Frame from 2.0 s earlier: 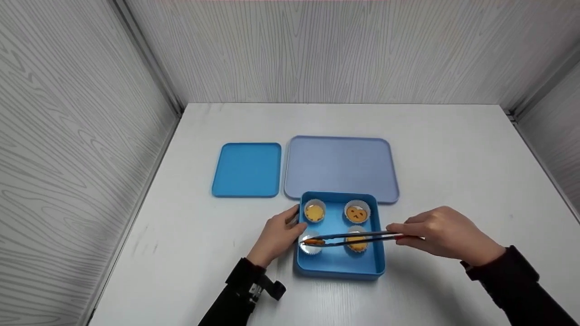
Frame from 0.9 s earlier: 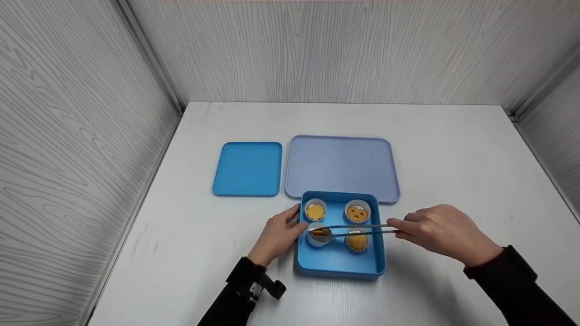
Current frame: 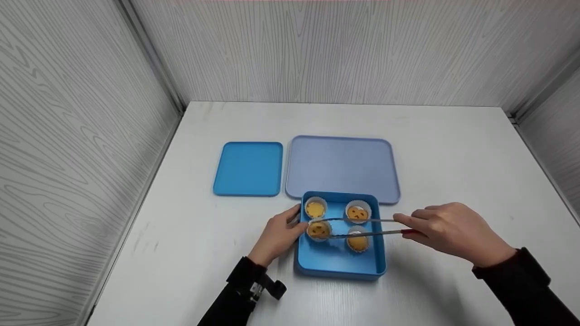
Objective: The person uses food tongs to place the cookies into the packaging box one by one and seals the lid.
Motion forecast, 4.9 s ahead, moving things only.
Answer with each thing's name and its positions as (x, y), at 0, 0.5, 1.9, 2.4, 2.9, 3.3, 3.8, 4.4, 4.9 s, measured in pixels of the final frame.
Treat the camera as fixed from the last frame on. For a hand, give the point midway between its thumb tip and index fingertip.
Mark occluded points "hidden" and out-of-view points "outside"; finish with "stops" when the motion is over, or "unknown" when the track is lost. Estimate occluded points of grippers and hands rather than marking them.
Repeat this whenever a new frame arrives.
red-handled metal tongs: (381, 226) (395, 222) (443, 178) (442, 183) (437, 189) (432, 193) stops
left hand: (300, 207) (300, 207) (300, 208) (300, 207) (300, 208) (300, 207) (299, 208) (299, 208) (293, 198)
right hand: (397, 224) (411, 219) (448, 193) (449, 198) (439, 200) (430, 204) (426, 198) (431, 185) (433, 180)

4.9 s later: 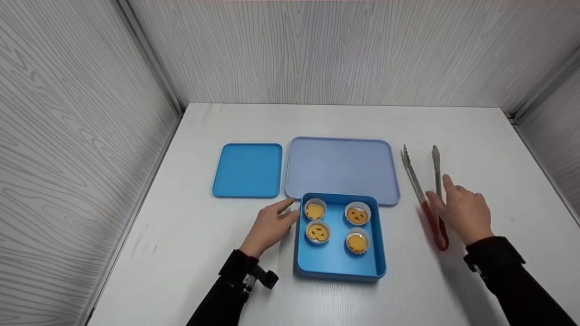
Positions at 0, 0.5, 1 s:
left hand: (293, 199) (259, 182) (249, 190)

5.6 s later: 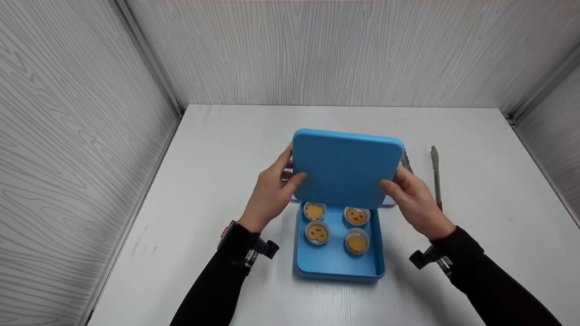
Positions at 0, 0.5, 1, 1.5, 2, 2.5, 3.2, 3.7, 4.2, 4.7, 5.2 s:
blue square box lid: (345, 168) (343, 176) (342, 193) (341, 209) (340, 218) (340, 223) (340, 225) stops
left hand: (297, 155) (296, 161) (299, 175) (305, 189) (306, 202) (307, 207) (306, 203) (325, 251) (326, 248) (326, 251) (326, 253)
right hand: (375, 166) (376, 167) (377, 175) (373, 187) (371, 198) (370, 203) (373, 201) (354, 250) stops

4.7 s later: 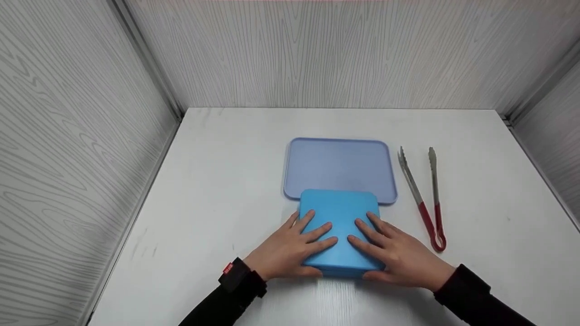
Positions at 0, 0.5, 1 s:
left hand: (325, 252) (325, 254) (324, 237)
right hand: (353, 254) (354, 254) (359, 234)

